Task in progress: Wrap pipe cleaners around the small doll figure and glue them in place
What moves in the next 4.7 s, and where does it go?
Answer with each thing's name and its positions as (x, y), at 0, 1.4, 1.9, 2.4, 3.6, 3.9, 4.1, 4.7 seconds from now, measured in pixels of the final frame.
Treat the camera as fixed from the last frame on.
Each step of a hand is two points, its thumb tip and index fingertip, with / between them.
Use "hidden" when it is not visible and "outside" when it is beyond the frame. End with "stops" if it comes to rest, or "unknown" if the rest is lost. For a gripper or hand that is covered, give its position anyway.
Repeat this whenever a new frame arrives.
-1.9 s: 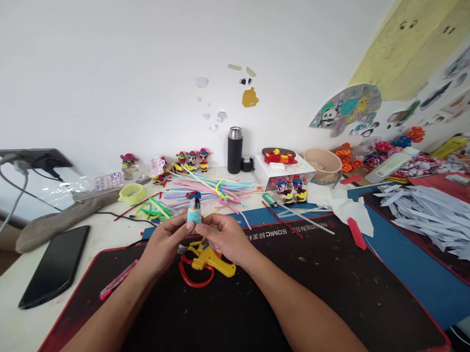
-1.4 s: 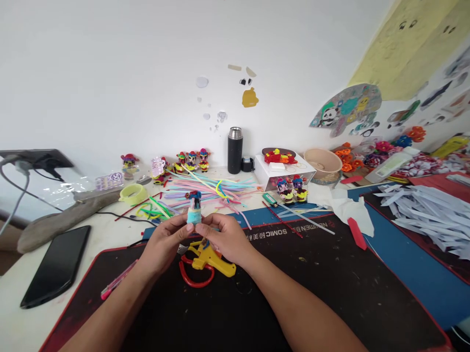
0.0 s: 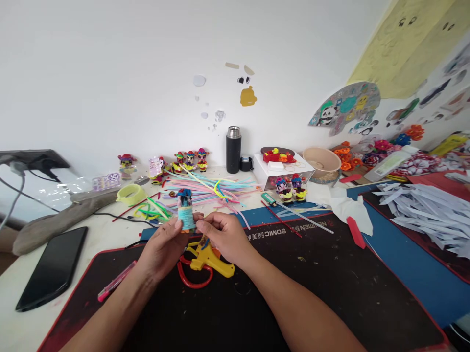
small doll wrapped in light blue pipe cleaner: (186, 210) (195, 208) (192, 211) (184, 209) (185, 209) (186, 210) (185, 210) (185, 215)
left hand: (184, 218)/(196, 217) (187, 218)/(197, 216) (190, 225)/(198, 221) (192, 221)/(194, 223) (195, 223)/(193, 222) (193, 222)/(192, 223) (192, 223)/(193, 223) (190, 229)/(196, 224)

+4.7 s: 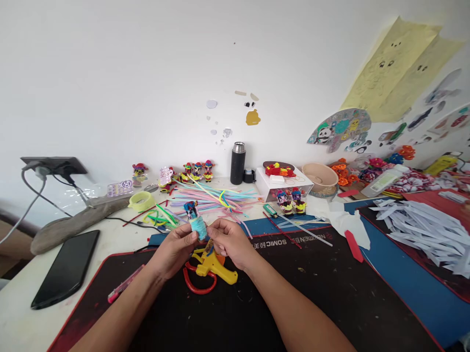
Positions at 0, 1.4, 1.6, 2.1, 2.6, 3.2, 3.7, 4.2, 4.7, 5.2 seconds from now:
small doll wrapped in light blue pipe cleaner: (195, 221) (202, 215) (199, 215) (190, 213) (196, 215) (203, 220) (197, 215) (209, 224) (216, 219) (217, 219)
left hand: (199, 234)/(204, 230) (203, 228)/(211, 222) (205, 230)/(211, 224) (196, 224)/(200, 223) (202, 227)/(203, 232) (204, 230)/(201, 240) (203, 225)/(200, 236) (210, 235)/(209, 245) (210, 226)/(200, 225) (212, 228)/(208, 231)
right hand: (206, 227)/(212, 234) (206, 227)/(211, 230) (202, 230)/(211, 231) (210, 221)/(210, 229) (210, 220)/(211, 225) (209, 221)/(212, 228) (207, 222)/(210, 228) (208, 223)/(212, 233) (212, 218)/(218, 229) (213, 216)/(221, 227)

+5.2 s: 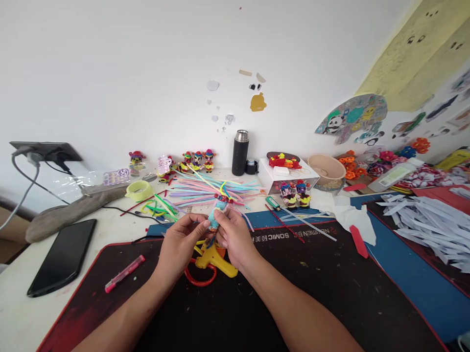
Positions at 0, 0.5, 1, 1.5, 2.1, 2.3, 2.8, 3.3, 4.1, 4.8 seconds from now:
small doll wrapped in light blue pipe cleaner: (217, 211) (223, 207) (220, 209) (208, 207) (197, 205) (192, 208) (189, 219) (190, 222) (191, 218) (193, 217)
left hand: (212, 221)/(208, 224) (218, 228)/(217, 218) (214, 229)/(215, 212) (198, 216)/(200, 205) (189, 211)/(193, 200) (189, 212)/(191, 197) (191, 218)/(195, 195) (195, 219)/(200, 197) (196, 217)/(194, 201) (195, 219)/(196, 205)
right hand: (214, 209)/(222, 219) (223, 203)/(227, 218) (219, 205)/(220, 219) (206, 218)/(204, 220) (194, 220)/(196, 224) (195, 211)/(194, 213) (192, 217)/(189, 209) (198, 214)/(195, 212) (201, 214)/(200, 214) (203, 216)/(202, 215)

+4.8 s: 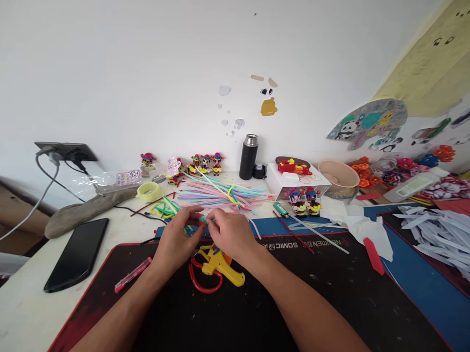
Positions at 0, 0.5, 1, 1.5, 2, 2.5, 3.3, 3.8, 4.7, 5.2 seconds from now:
small doll wrapped in light blue pipe cleaner: (201, 222) (203, 223) (201, 218) (201, 211) (198, 208) (202, 210) (197, 210) (196, 214) stops
yellow hot glue gun: (220, 265) (220, 265) (220, 265) (218, 263) (222, 256) (235, 231) (222, 217) (220, 222) stops
left hand: (203, 224)/(204, 210) (205, 227)/(208, 212) (202, 220)/(200, 206) (198, 214)/(192, 201) (195, 211)/(188, 199) (198, 213)/(190, 202) (196, 212)/(189, 201) (198, 213)/(191, 200) stops
right hand: (211, 221)/(209, 219) (211, 217)/(210, 216) (210, 216)/(208, 217) (212, 280)/(222, 257) (223, 266)/(225, 255) (239, 229)/(232, 241) (213, 217)/(213, 230) (209, 224)/(216, 240) stops

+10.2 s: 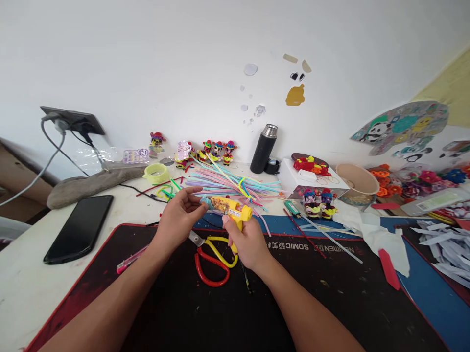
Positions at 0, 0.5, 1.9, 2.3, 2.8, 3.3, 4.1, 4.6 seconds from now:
small doll wrapped in light blue pipe cleaner: (206, 202) (209, 203) (206, 192) (210, 196) (212, 199) (215, 202) (216, 202) (219, 204)
yellow hot glue gun: (234, 212) (237, 212) (216, 248) (212, 256) stops
left hand: (212, 205)/(203, 190) (212, 206)/(205, 191) (201, 195)/(194, 185) (205, 198)/(198, 190) (210, 204)/(204, 195) (212, 205)/(206, 198) (210, 206)/(208, 199) (211, 206)/(211, 198)
right hand: (222, 215)/(227, 234) (223, 214)/(228, 232) (217, 258)/(224, 240) (222, 228)/(221, 226) (205, 209)/(205, 197) (205, 212)/(204, 199) (206, 217)/(205, 204) (208, 217)/(207, 203)

